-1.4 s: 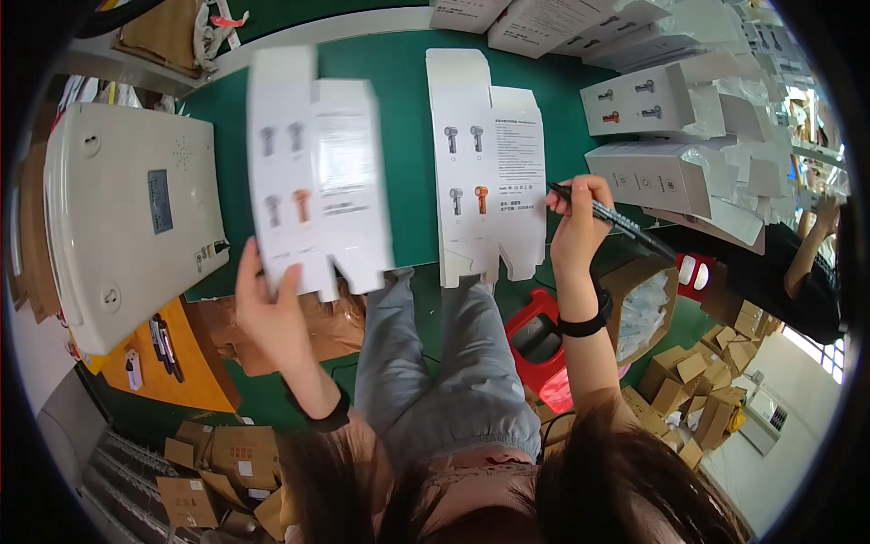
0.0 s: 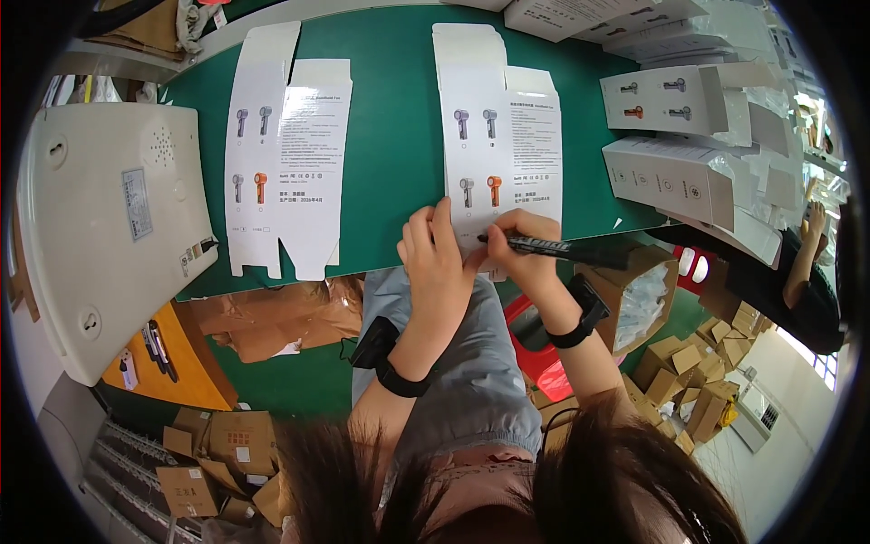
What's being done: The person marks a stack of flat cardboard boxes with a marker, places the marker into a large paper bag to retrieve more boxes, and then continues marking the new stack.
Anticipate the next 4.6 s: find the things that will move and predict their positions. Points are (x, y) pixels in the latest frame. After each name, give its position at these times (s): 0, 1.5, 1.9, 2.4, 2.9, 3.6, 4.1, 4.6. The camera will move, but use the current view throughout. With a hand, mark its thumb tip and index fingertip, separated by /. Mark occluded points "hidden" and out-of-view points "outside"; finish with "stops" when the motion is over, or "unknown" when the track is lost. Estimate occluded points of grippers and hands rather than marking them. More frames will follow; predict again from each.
black marker pen: (551, 248) (569, 166) (567, 164) (552, 253) (536, 261) (621, 206) (564, 160) (573, 168)
flat white printed box: hidden (497, 158) (497, 158) (497, 158) (497, 158) (314, 167) (288, 167) (288, 167)
left hand: (478, 250)/(449, 201) (453, 260)/(417, 217) (479, 262)/(448, 213) (474, 259)/(446, 212) (470, 258)/(446, 211) (289, 278)/(257, 250) (472, 259)/(445, 216) unknown
right hand: (492, 225)/(499, 228) (505, 136)/(506, 146) (503, 136)/(506, 144) (491, 229)/(496, 231) (478, 231)/(485, 233) (574, 176)/(570, 189) (501, 135)/(503, 146) (507, 145)/(511, 154)

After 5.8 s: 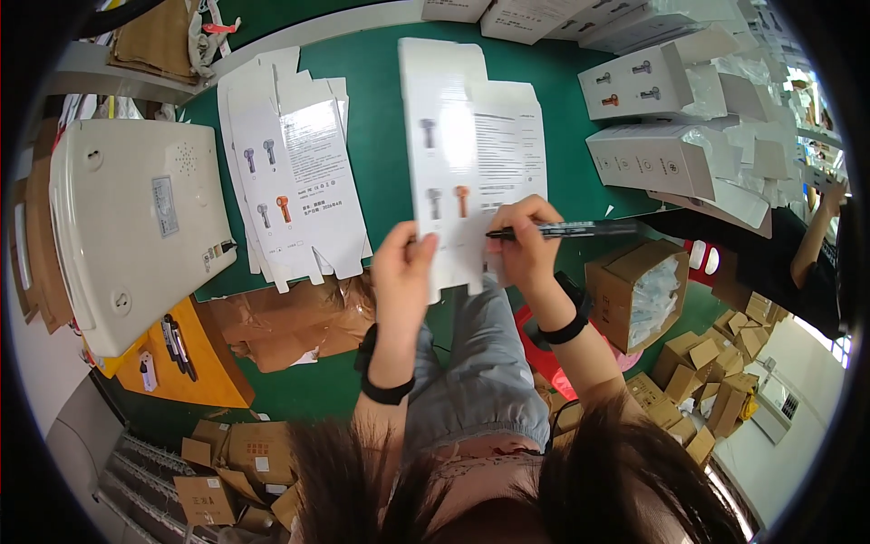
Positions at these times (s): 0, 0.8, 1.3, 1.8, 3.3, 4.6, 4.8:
black marker pen: (560, 230) (544, 158) (538, 246) (524, 251) (546, 159) (517, 240) (514, 238)
flat white printed box: (472, 166) (296, 193) (296, 193) (296, 193) hidden hidden hidden
left hand: (425, 239)/(416, 229) (469, 264)/(450, 224) (460, 256)/(440, 219) unknown
right hand: (511, 212)/(511, 221) (487, 139)/(489, 147) (485, 222)/(489, 226) (478, 228)/(481, 229) (485, 144)/(492, 153) (467, 223)/(474, 225) (466, 222)/(472, 223)

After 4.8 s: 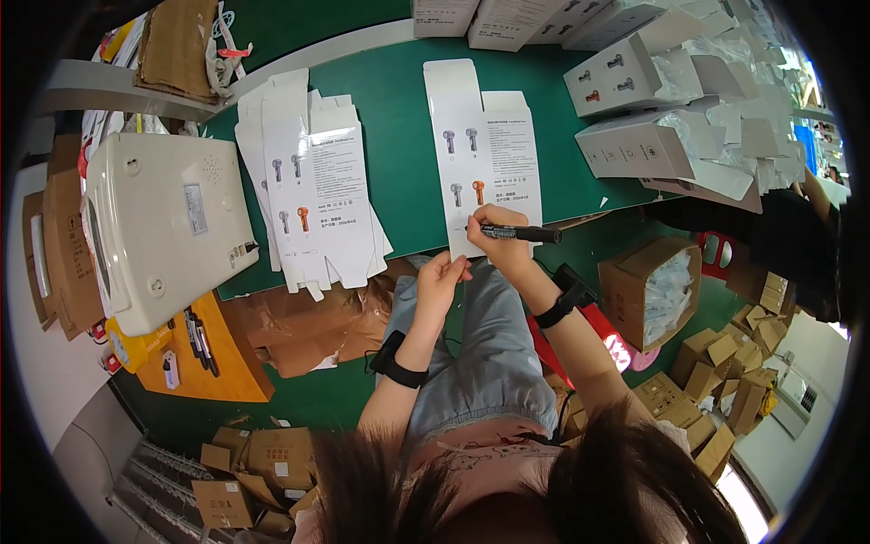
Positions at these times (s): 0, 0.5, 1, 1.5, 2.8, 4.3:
black marker pen: (514, 233) (575, 257) (484, 198) (393, 207) (565, 419) (525, 423)
flat white printed box: (484, 163) (485, 170) (394, 147) (340, 172) hidden hidden
left hand: (462, 257)/(469, 262) (460, 258)/(465, 254) (329, 232)/(300, 220) (325, 195)/(271, 194) (604, 338)/(619, 326) (514, 427)/(518, 421)
right hand: (469, 220)/(475, 221) (556, 209)/(562, 197) (448, 173)/(463, 146) (369, 188)/(385, 154) (582, 408)/(586, 401) (510, 408)/(503, 410)

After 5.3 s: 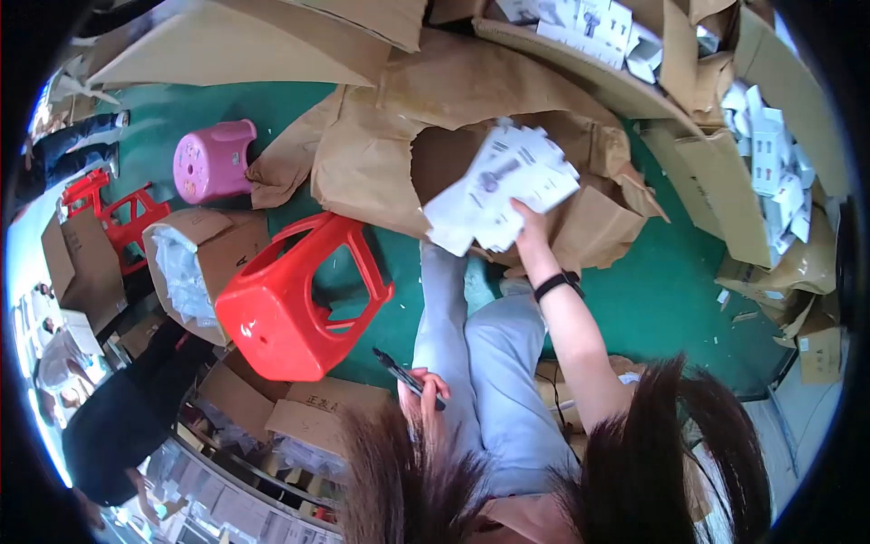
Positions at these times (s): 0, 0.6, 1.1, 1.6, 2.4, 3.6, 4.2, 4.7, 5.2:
black marker pen: (408, 378) outside outside outside outside (351, 543) outside outside outside
stack of flat white boxes: (500, 188) outside outside outside outside stops
left hand: (432, 381)/(426, 370) outside outside outside outside (381, 540)/(389, 543) (381, 538)/(388, 541) (382, 538)/(389, 541) outside
right hand: (512, 201)/(521, 186) outside outside outside outside (369, 543)/(367, 541) (374, 543)/outside (378, 542)/(374, 543) outside

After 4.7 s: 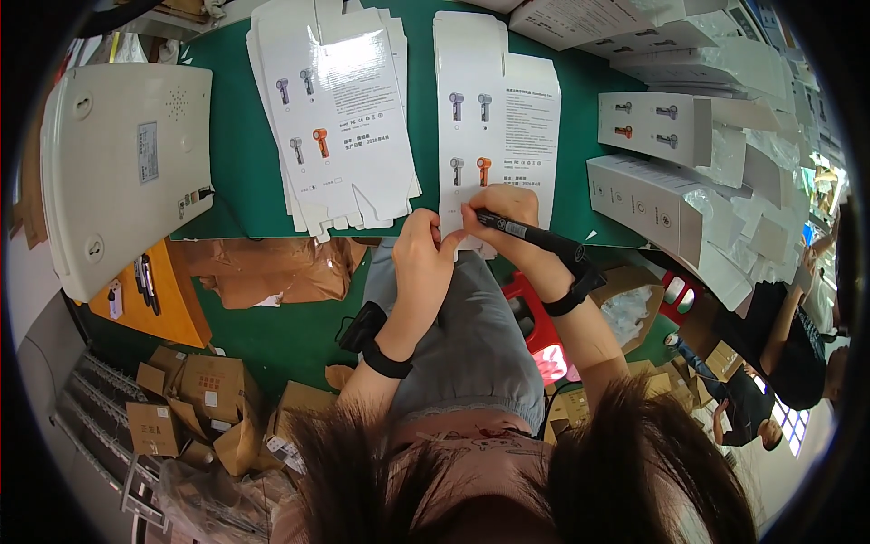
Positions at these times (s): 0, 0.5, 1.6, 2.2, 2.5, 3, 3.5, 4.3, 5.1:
black marker pen: (525, 233) (617, 173) (531, 233) (543, 229) (620, 205) (559, 146) (567, 157) (519, 239) (579, 172)
flat white printed box: (495, 137) (328, 131) (309, 132) (309, 132) (309, 132) hidden hidden hidden hidden
flat white printed box: hidden (498, 144) (498, 144) (498, 144) (374, 152) (289, 143) (289, 143) (289, 143) hidden
left hand: (456, 234)/(436, 229) (307, 257)/(283, 248) (452, 234)/(435, 213) (451, 235)/(435, 213) (348, 268)/(320, 244) (456, 235)/(432, 207) (459, 231)/(439, 205) (450, 231)/(437, 204) (355, 237)/(326, 222)
right hand: (467, 210)/(477, 210) (558, 129)/(557, 136) (473, 209)/(482, 211) (482, 207)/(490, 212) (570, 158)/(567, 167) (496, 121)/(501, 128) (509, 129)/(510, 137) (463, 209)/(472, 212) (521, 136)/(526, 131)

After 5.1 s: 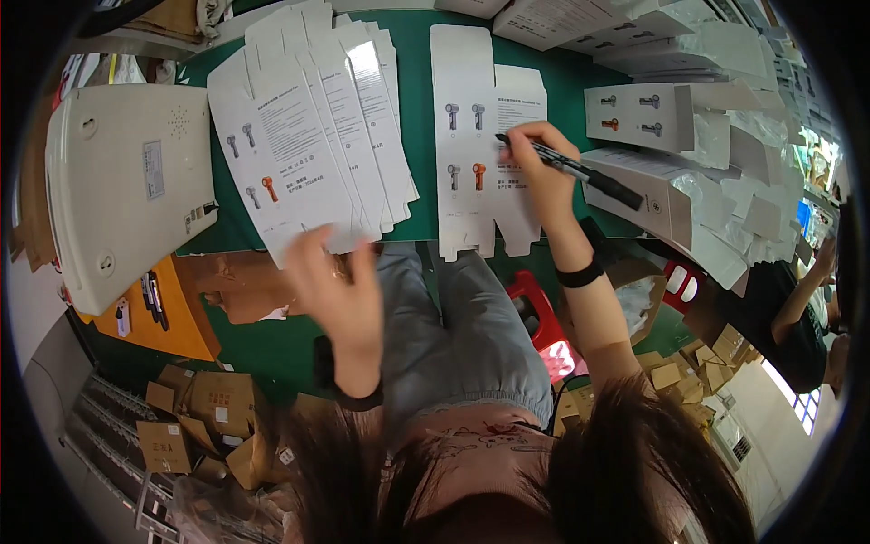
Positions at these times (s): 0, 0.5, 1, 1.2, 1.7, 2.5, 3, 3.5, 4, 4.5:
black marker pen: (570, 167) (548, 159) (547, 157) (559, 201) (518, 236) (583, 172) (545, 151) (567, 176) (518, 234) (607, 215)
flat white printed box: hidden hidden hidden hidden hidden (489, 145) (489, 145) (489, 145) (489, 145) (446, 147)
left hand: (358, 241)/(329, 228) (460, 237)/(438, 220) (458, 237)/(436, 219) (457, 236)/(435, 218) (453, 234)/(433, 217) (326, 262)/(289, 259) (461, 242)/(438, 215) (458, 241)/(437, 214) (456, 241)/(436, 214) (388, 262)/(364, 239)
right hand: (512, 136)/(516, 131) (492, 131)/(497, 135) (496, 134)/(499, 138) (499, 174)/(504, 179) (464, 214)/(473, 213) (529, 136)/(528, 141) (489, 127)/(492, 134) (504, 150)/(506, 155) (464, 210)/(472, 211) (560, 178)/(551, 185)

